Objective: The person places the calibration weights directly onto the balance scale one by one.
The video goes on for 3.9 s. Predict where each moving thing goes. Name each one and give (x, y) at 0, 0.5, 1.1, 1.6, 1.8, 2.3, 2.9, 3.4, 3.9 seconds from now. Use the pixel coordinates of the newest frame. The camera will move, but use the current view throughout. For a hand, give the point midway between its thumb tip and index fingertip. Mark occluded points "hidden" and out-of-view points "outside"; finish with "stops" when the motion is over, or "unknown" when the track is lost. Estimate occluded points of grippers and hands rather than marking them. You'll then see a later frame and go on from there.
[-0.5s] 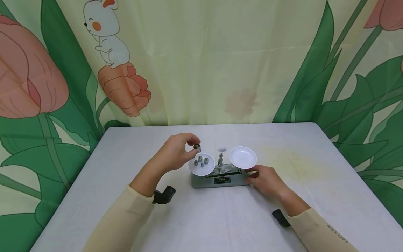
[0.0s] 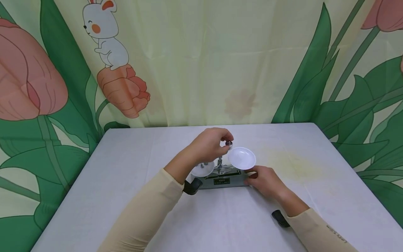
small metal calibration weight: (230, 144) (244, 151) (243, 154) stops
left hand: (233, 145) (247, 151) (247, 155) stops

